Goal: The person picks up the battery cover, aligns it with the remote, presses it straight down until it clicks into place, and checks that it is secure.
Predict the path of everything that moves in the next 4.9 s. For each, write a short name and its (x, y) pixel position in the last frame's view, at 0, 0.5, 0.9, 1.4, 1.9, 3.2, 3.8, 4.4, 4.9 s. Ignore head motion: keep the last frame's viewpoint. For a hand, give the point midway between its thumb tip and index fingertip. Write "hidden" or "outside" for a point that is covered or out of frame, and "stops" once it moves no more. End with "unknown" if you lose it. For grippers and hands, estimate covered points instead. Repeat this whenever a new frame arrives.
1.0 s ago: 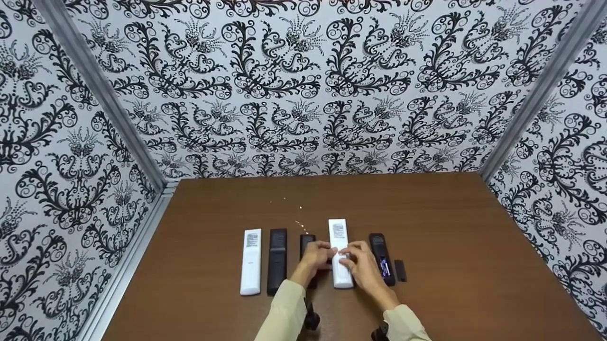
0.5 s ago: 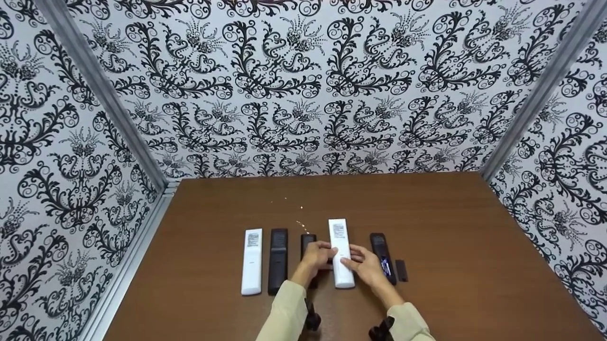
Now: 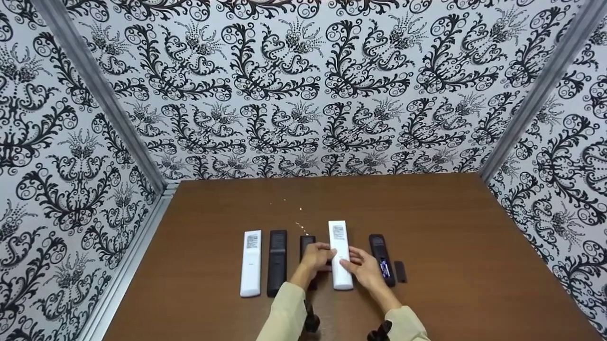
left hand: (338, 252) (337, 252) (337, 251) (337, 258) (335, 259) (383, 257) (383, 263) (383, 259) (379, 259)
right hand: (346, 258) (346, 257) (346, 256) (343, 258) (343, 259) (406, 278) (403, 283) (403, 282) (399, 272)

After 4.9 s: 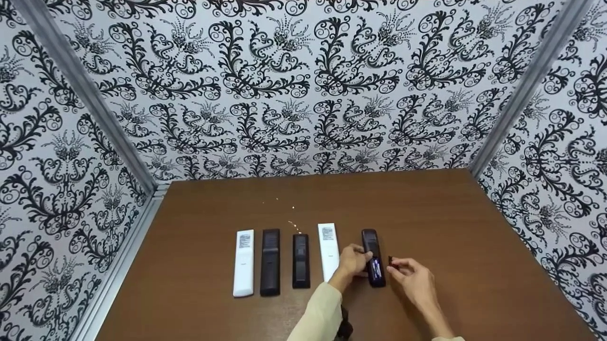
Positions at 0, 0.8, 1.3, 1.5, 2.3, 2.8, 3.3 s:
black battery cover: (393, 264) (377, 268) (375, 271) stops
right hand: (391, 268) (379, 259) stops

